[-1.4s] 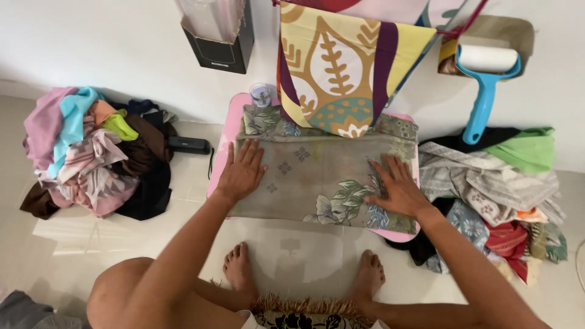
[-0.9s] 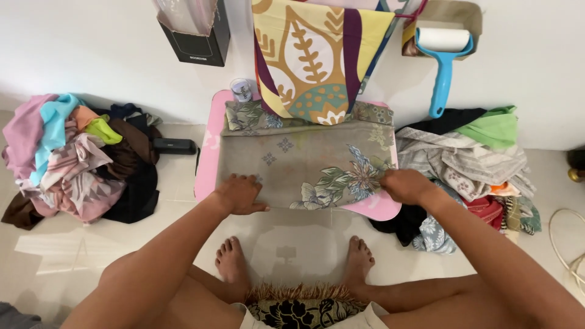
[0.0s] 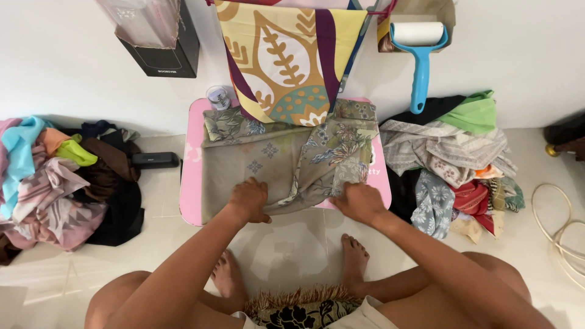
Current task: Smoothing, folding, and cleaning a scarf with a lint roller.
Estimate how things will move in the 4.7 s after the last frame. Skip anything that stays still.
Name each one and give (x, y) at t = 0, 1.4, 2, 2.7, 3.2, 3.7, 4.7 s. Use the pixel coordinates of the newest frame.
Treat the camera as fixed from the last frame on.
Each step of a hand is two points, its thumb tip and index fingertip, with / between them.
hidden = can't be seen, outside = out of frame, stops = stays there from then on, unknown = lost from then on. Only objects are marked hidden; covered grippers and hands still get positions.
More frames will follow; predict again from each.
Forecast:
left hand: (269, 218)/(257, 192) (254, 211)/(255, 188) (263, 205)/(253, 188) (261, 203)/(253, 189) (259, 202)/(251, 191) (259, 205)/(251, 192) (254, 213)/(247, 199)
right hand: (331, 201)/(349, 198) (390, 181)/(390, 181) (378, 167)/(384, 156) (392, 173)/(385, 174) (389, 188)/(390, 186) (389, 196)/(393, 196) (362, 152)/(370, 139)

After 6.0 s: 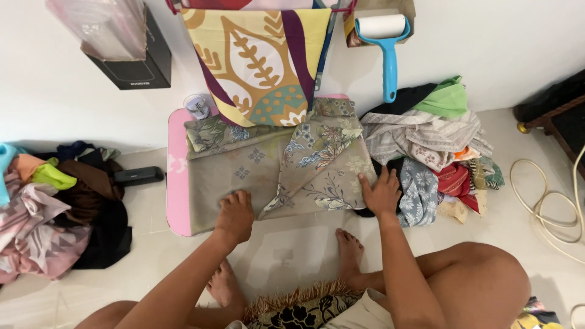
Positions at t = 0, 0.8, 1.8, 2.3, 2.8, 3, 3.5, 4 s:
left hand: (245, 219)/(244, 193) (238, 215)/(226, 192) (238, 216)/(222, 192) (219, 238)/(219, 200) (236, 226)/(219, 197) (235, 204)/(229, 180) (234, 200)/(219, 178) (233, 191)/(222, 171)
right hand: (360, 174)/(385, 168) (361, 170)/(369, 168) (366, 197)/(366, 194) (356, 221)/(357, 187) (332, 213)/(338, 178) (285, 213)/(290, 180) (337, 184)/(350, 160) (262, 191)/(264, 165)

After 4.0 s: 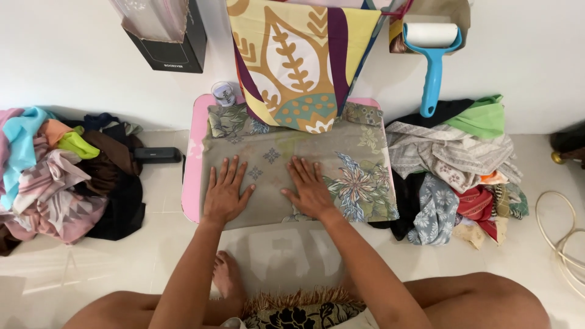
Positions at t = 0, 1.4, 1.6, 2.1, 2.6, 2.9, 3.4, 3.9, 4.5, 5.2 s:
left hand: (254, 186)/(245, 163) (232, 224)/(242, 212) (220, 221)/(224, 220) (209, 205)/(213, 197) (204, 209)/(209, 194) (205, 215)/(209, 205) (201, 210)/(202, 206) (190, 207)/(194, 199) (201, 199)/(203, 193) (203, 198)/(204, 191)
right hand: (282, 190)/(288, 163) (370, 227)/(363, 207) (375, 223)/(375, 221) (386, 209)/(382, 194) (391, 209)/(388, 202) (388, 214)/(386, 204) (391, 212)/(391, 207) (395, 208)/(392, 202) (388, 208)/(387, 201) (388, 203)/(387, 191)

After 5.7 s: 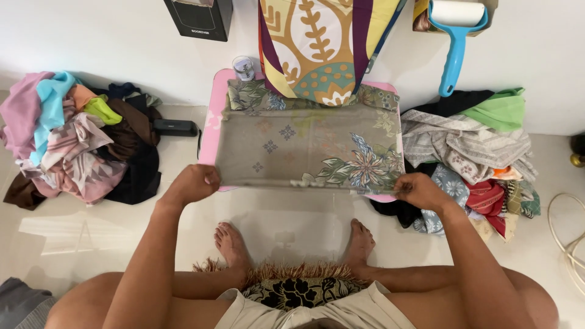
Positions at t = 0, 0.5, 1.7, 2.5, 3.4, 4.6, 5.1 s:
olive-gray floral scarf: (310, 142) (310, 152) (310, 142) (310, 140) (306, 136) (314, 157) (309, 148)
left hand: (216, 185)/(215, 184) (216, 202)/(217, 204) (269, 139)/(257, 120) (263, 154)/(255, 135) (261, 144)/(249, 125) (227, 207)/(248, 193) (214, 167)/(219, 169)
right hand: (398, 199)/(396, 192) (396, 207)/(395, 206) (286, 161)/(295, 136) (316, 154)/(328, 132) (344, 158)/(359, 137) (401, 211)/(382, 197) (411, 180)/(403, 176)

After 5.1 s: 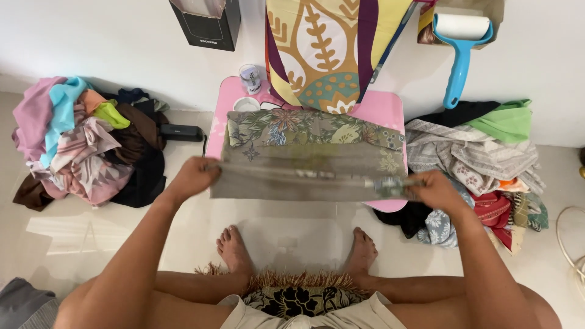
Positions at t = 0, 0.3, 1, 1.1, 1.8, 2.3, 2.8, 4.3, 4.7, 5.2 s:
olive-gray floral scarf: (311, 157) (314, 155) (311, 152) (307, 153) (307, 145) (308, 145) (311, 147) stops
left hand: (217, 174)/(222, 176) (226, 153)/(225, 148) (229, 135)/(220, 127) (239, 133)/(223, 119) (227, 90)/(216, 82) (249, 133)/(243, 119) (237, 165)/(233, 157) (226, 144)/(222, 136) (225, 149)/(214, 136) (222, 170)/(209, 147)
right hand: (411, 192)/(403, 188) (395, 167)/(399, 165) (389, 145)/(392, 137) (368, 145)/(372, 129) (380, 108)/(387, 93) (360, 133)/(363, 127) (361, 171)/(370, 165) (394, 163)/(404, 144) (389, 161)/(396, 142) (387, 165)/(391, 150)

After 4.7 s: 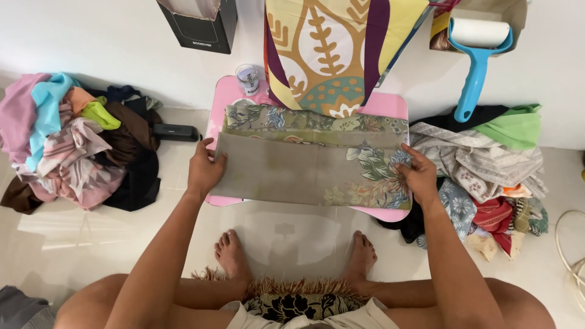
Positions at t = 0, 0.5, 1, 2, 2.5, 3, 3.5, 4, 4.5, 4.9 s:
olive-gray floral scarf: (312, 156) (314, 157) (314, 159) (315, 157) (315, 158) (312, 148) (308, 156) (318, 157) (311, 176) (313, 186)
left hand: (222, 156)/(210, 142) (219, 178)/(205, 154) (216, 175)/(206, 155) (219, 148)/(211, 132) (217, 149)/(212, 138) (280, 157)/(278, 141) (280, 169)/(271, 148) (258, 154)/(259, 139) (227, 231)/(237, 220) (227, 245)/(227, 244)
right hand: (396, 167)/(403, 147) (393, 170)/(397, 154) (393, 170)/(398, 155) (401, 163)/(402, 151) (398, 167)/(401, 154) (300, 164)/(303, 147) (362, 179)/(378, 156) (372, 165)/(374, 154) (385, 247)/(377, 237) (386, 261)/(376, 249)

